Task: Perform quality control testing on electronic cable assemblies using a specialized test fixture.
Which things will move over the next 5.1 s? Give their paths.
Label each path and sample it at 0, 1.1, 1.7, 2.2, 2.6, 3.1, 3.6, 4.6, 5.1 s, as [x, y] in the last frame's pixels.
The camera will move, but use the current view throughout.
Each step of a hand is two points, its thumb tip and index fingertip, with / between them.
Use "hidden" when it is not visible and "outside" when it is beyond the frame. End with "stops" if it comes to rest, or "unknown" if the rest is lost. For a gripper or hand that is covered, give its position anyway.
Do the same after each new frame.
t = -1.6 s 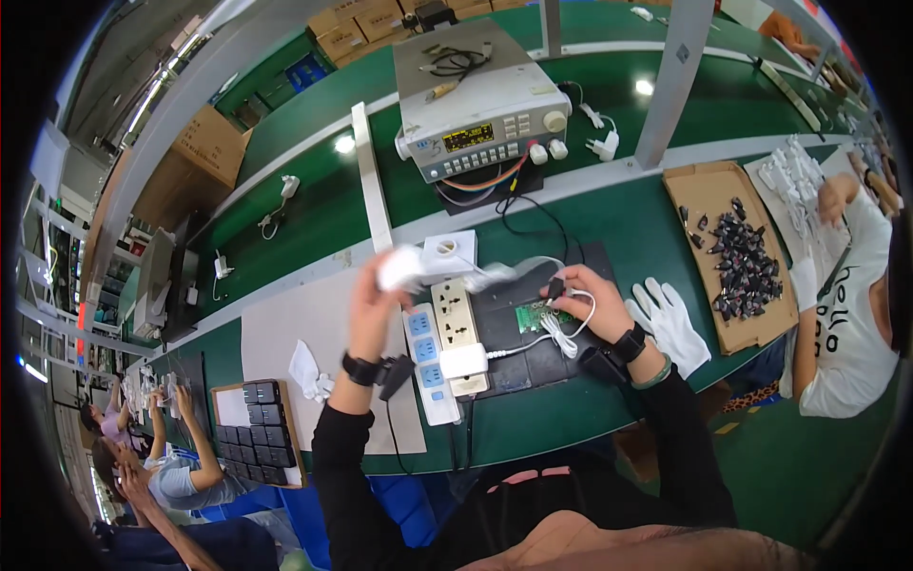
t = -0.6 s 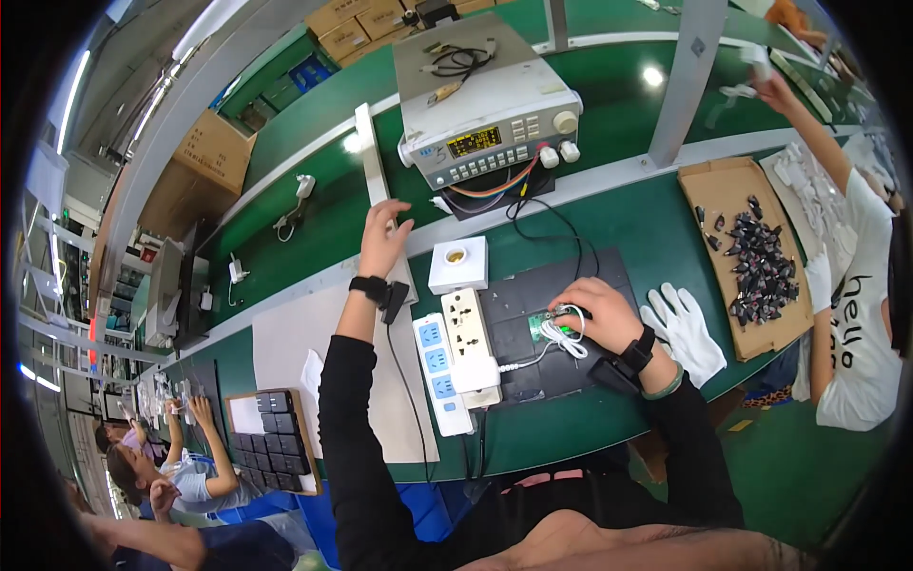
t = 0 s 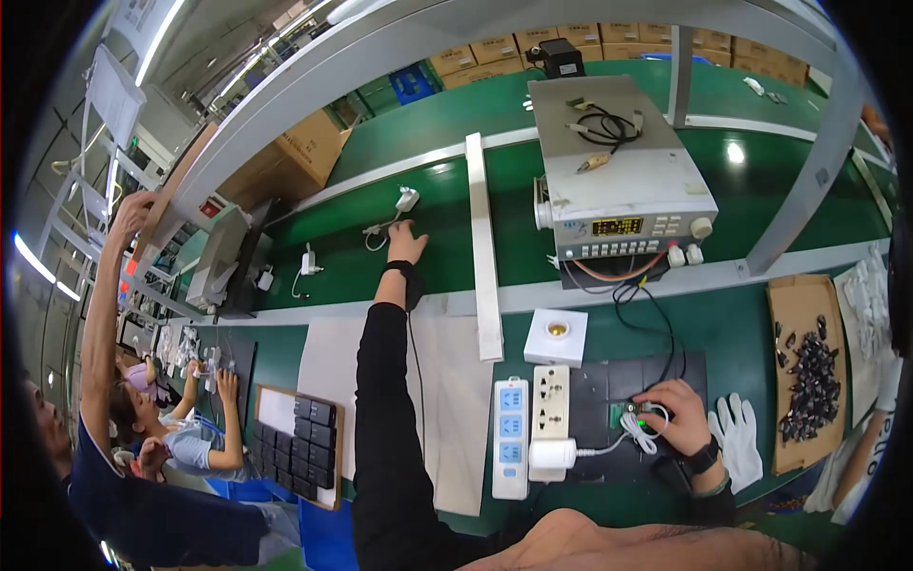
white power adapter with cable: [552, 454] [552, 454] [552, 454] [552, 454] [552, 454] [552, 454] [505, 420] hidden hidden
white power adapter with cable: [408, 198] [400, 258] outside [547, 382] [553, 380] [557, 386] [548, 378] stops
left hand: [423, 237]/[409, 220] [402, 248]/[398, 242] [554, 487]/[570, 435] [550, 369]/[550, 351] [571, 382]/[568, 364] [533, 419]/[547, 375] [486, 434]/[493, 374] [523, 280]/[525, 264] [541, 392]/[547, 353]
right hand: [641, 421]/[642, 401] [639, 413]/[636, 395] [600, 480]/[644, 425] [720, 465]/[688, 474] [694, 402]/[687, 380] [640, 406]/[636, 385] [647, 397]/[644, 373] [634, 407]/[633, 387] [634, 409]/[633, 387]

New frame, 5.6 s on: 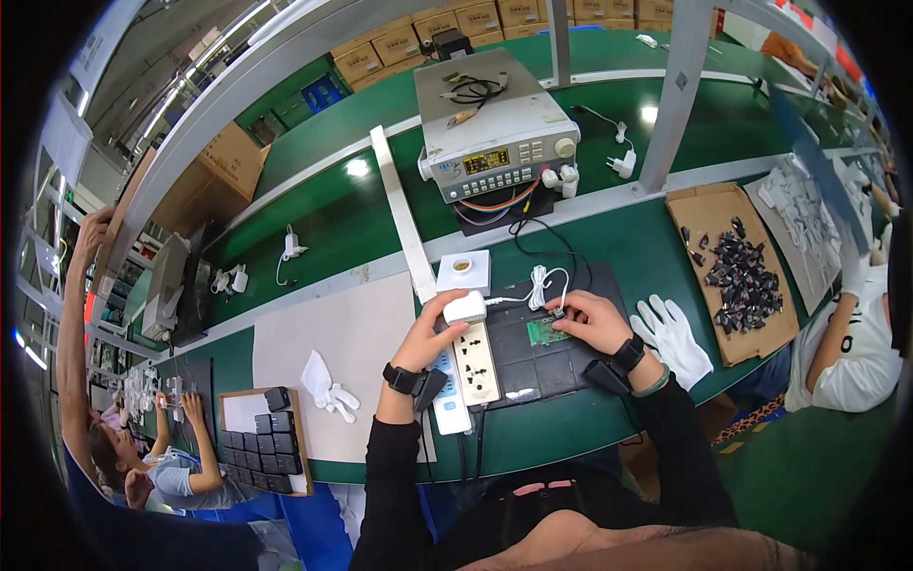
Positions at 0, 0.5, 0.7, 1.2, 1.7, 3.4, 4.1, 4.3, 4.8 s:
right hand: [558, 328]/[550, 308] [558, 328]/[550, 308] [559, 327]/[550, 307] [558, 326]/[551, 308] [558, 326]/[551, 308] [564, 313]/[559, 291] [568, 317]/[554, 304] stops

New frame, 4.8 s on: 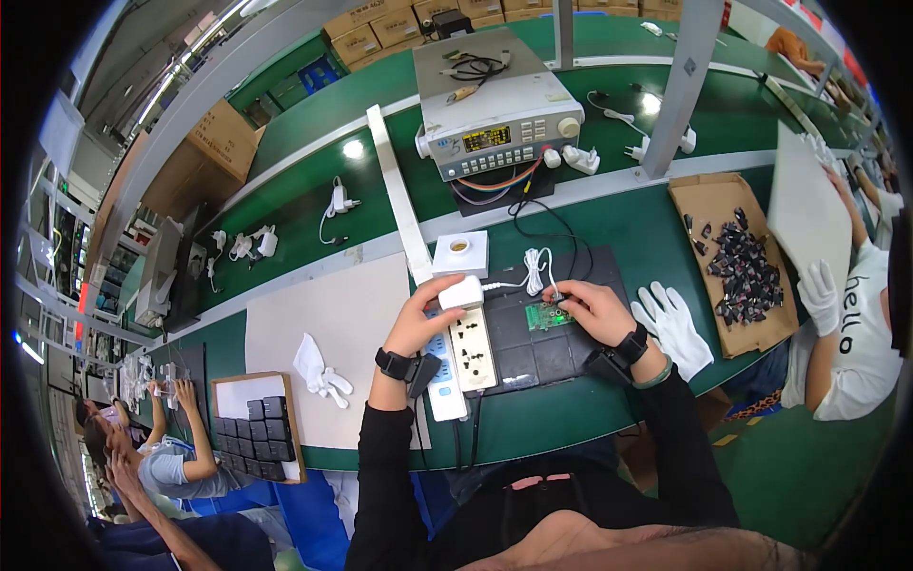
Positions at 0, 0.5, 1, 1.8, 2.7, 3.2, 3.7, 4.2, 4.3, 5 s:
white power adapter with cable: [461, 292] [461, 292] [454, 291] [393, 157] hidden hidden hidden hidden hidden hidden
white power adapter with cable: [340, 198] [340, 198] [340, 198] [340, 198] [340, 198] [383, 185] [269, 346] [412, 300] [423, 292] [463, 287]
right hand: [565, 306]/[551, 291] [567, 307]/[553, 289] [565, 289]/[554, 269] [559, 290]/[544, 289] [559, 290]/[547, 287] [558, 292]/[546, 290] [551, 315]/[544, 278] [582, 354]/[572, 359] [621, 335]/[598, 336] [567, 296]/[559, 283]

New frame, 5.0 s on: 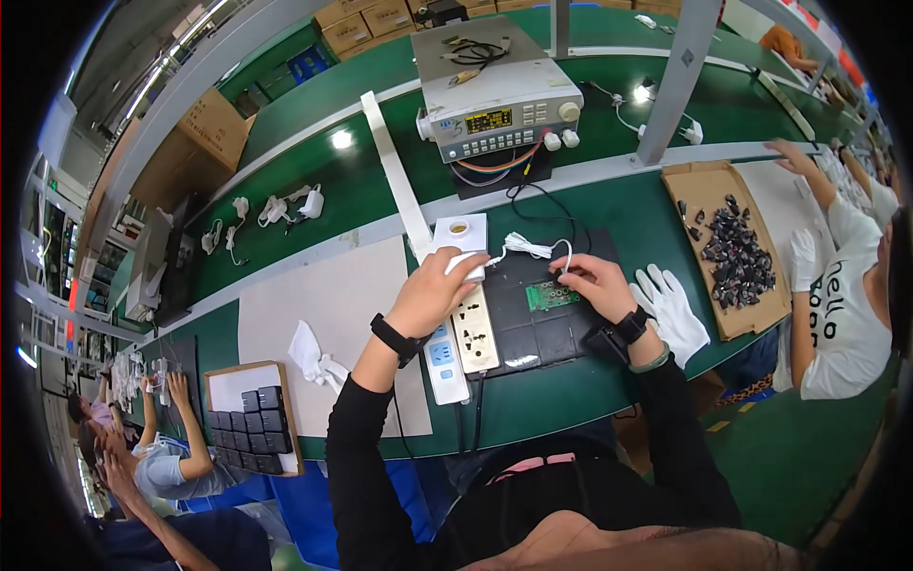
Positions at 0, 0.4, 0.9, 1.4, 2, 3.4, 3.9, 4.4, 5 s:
white power adapter with cable: [466, 266] [463, 266] [459, 272] [459, 272] [459, 272] [459, 273] [298, 139] [421, 178] hidden
white power adapter with cable: [311, 204] [311, 204] [311, 204] [325, 191] [360, 419] [475, 334] stops
left hand: [468, 283]/[484, 255] [468, 289]/[481, 258] [389, 222]/[389, 194] [341, 215]/[332, 197] [394, 375]/[388, 305] [452, 294]/[446, 254] [297, 146]/[298, 126] [417, 182]/[413, 162] [333, 188]/[328, 184]
right hand: [564, 277]/[556, 265] [562, 282]/[554, 269] [563, 290]/[556, 273] [560, 293]/[554, 276] [522, 338]/[551, 267] [565, 282]/[559, 262] [557, 278]/[545, 258] [552, 292]/[544, 273] [542, 296]/[531, 275]

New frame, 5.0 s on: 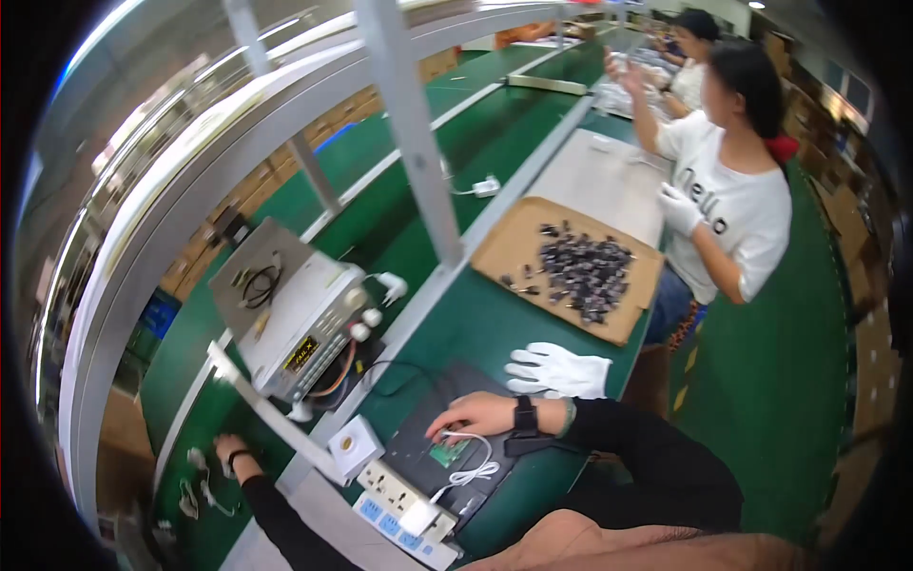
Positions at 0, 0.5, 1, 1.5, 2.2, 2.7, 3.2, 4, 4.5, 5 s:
white power adapter with cable: [204, 495] [200, 496] outside [361, 487] [370, 480] stops
left hand: [238, 440]/[231, 437] [207, 491]/[187, 478] outside/[311, 565] [377, 482]/[351, 464] [373, 495]/[345, 476] [430, 525]/[408, 500] stops
right hand: [448, 445]/[426, 435] [453, 427]/[425, 410] [461, 461]/[435, 437] [482, 378]/[462, 388] [455, 428]/[436, 418] [456, 432]/[443, 422] stops

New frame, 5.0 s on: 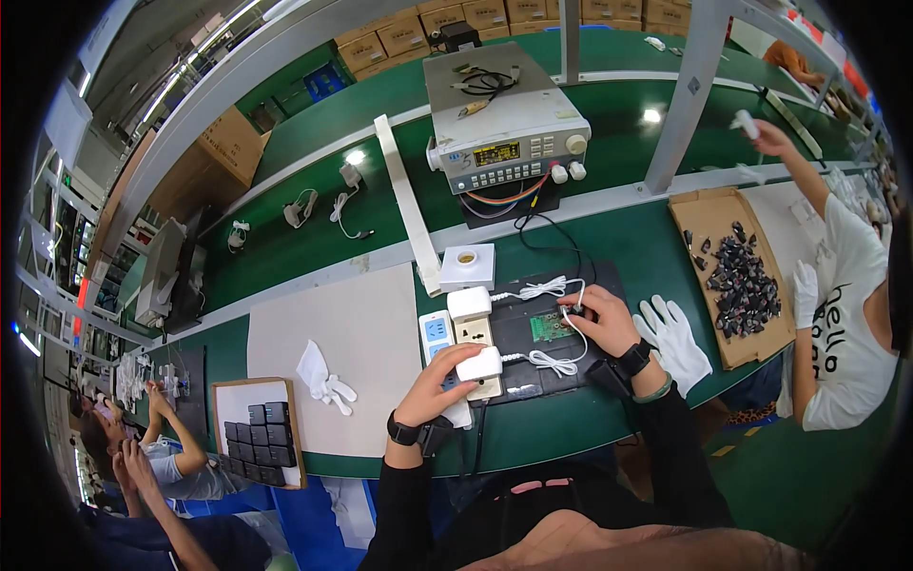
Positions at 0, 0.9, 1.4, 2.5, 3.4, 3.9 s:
white power adapter with cable: [349, 174] [349, 174] [379, 164] [336, 271] stops

